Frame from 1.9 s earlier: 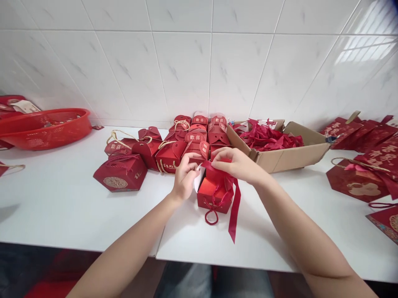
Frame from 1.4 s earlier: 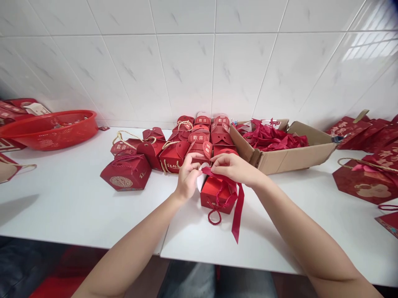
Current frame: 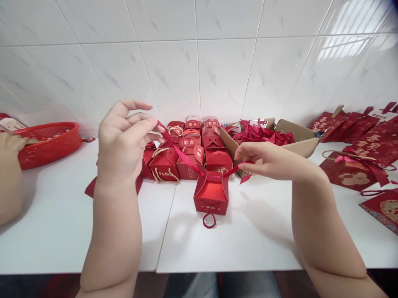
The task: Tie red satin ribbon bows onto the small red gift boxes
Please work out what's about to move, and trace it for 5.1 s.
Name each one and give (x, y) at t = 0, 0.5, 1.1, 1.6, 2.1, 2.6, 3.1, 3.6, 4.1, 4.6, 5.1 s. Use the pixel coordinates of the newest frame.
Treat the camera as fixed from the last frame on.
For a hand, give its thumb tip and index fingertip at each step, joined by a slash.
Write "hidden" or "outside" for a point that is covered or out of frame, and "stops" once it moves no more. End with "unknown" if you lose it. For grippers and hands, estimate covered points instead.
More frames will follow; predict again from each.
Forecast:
small red gift box with red cord loop: (211, 194) (220, 196) (216, 199) (203, 205) (213, 207) (213, 213) (227, 220) (229, 220) (260, 228) (259, 228) (256, 225)
red satin ribbon: (211, 175) (217, 178) (216, 182) (205, 187) (214, 184) (215, 187) (226, 192) (228, 194) (255, 198) stops
left hand: (156, 121)/(151, 109) (185, 128)/(179, 118) (180, 126)/(178, 119) (187, 138)/(175, 115) (196, 125)/(178, 100) (203, 111)/(183, 87) (215, 105)/(195, 82) (230, 105)/(208, 82) (238, 106)/(216, 84) (216, 108)/(196, 92) (229, 104)/(211, 85)
right hand: (241, 167)/(240, 164) (245, 149)/(249, 149) (261, 148)/(262, 140) (265, 128)/(266, 125) (265, 116)/(264, 117) (269, 115)/(267, 122) (274, 118)/(273, 120) (273, 115)/(267, 117) (301, 113)/(295, 115) (303, 113)/(299, 121) (291, 117)/(284, 121)

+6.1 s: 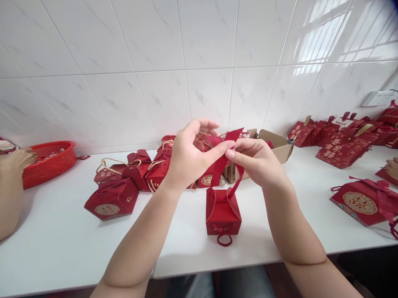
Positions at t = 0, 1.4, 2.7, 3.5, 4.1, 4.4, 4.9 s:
small red gift box with red cord loop: (223, 213) (218, 206) (219, 210) (223, 210) stops
red satin ribbon: (224, 164) (222, 165) (225, 161) (223, 199) (222, 200) (222, 200) (231, 204)
left hand: (233, 144)/(221, 130) (218, 165)/(225, 165) (211, 161)/(218, 156) (165, 203)/(167, 199) (165, 203)/(163, 195) (189, 198)/(193, 190) (222, 205)/(228, 204)
right hand: (228, 152)/(225, 156) (230, 164)/(233, 170) (236, 154)/(237, 162) (283, 211)/(289, 222) (289, 214)/(293, 226) (280, 213)/(276, 193) (247, 221)/(247, 213)

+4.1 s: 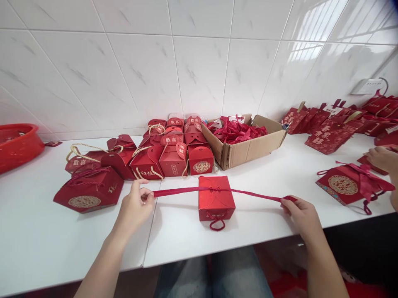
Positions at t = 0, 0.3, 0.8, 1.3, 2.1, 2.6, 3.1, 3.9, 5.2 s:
small red gift box with red cord loop: (216, 199) (216, 200) (219, 199) (218, 202) (216, 202) (217, 212) (215, 210) stops
red satin ribbon: (215, 189) (215, 189) (225, 193) (230, 186) (218, 186) (217, 187) (218, 181) (213, 188) (209, 191)
left hand: (152, 194)/(149, 185) (178, 188)/(182, 179) (215, 194)/(220, 193) (225, 194)/(227, 183) (203, 184)/(200, 185) (224, 179)/(220, 188) (216, 179)/(214, 178) (213, 193)/(211, 191) (207, 197)/(211, 190)
right hand: (279, 199)/(282, 210) (273, 199)/(268, 180) (240, 209)/(239, 201) (244, 194)/(233, 189) (220, 186)/(217, 190) (219, 196)/(219, 204) (214, 187)/(216, 197) (213, 191)/(213, 190) (212, 196)/(214, 201)

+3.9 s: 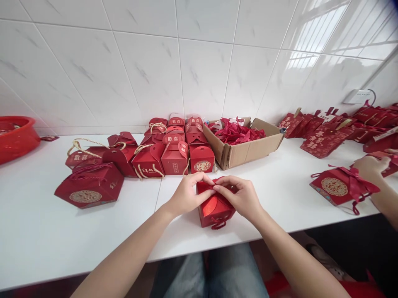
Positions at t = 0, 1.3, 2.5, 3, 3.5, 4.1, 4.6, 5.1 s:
red satin ribbon: (215, 185) (211, 188) (215, 186) (214, 188) (219, 193) (221, 198) stops
left hand: (214, 190)/(213, 188) (209, 194)/(212, 187) (212, 191)/(213, 192) (208, 192)/(208, 197) (208, 193)/(210, 197) (210, 190)/(208, 194) (211, 197)/(210, 194) (209, 191)/(210, 191)
right hand: (215, 187)/(214, 188) (214, 193)/(215, 198) (216, 189)/(213, 193) (218, 192)/(216, 194) (227, 182)/(222, 179) (217, 194)/(219, 193) (217, 195)/(221, 196) (220, 192)/(219, 193)

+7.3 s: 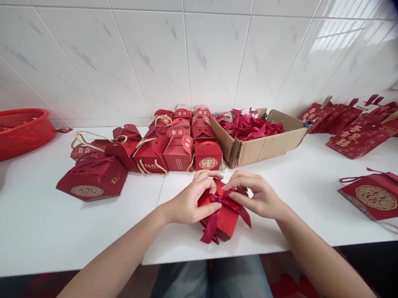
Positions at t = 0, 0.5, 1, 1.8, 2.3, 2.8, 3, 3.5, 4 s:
left hand: (219, 206)/(211, 200) (220, 209)/(211, 199) (219, 209)/(209, 198) (219, 211)/(209, 199) (221, 211)/(209, 200) (211, 191)/(206, 187) (220, 192)/(218, 187) (213, 191)/(208, 199) (221, 202)/(213, 196)
right hand: (231, 194)/(223, 193) (234, 197)/(221, 197) (233, 193)/(219, 194) (229, 201)/(222, 201) (222, 197)/(220, 199) (229, 197)/(227, 198) (231, 193)/(227, 192) (229, 203)/(224, 199) (226, 198)/(224, 199)

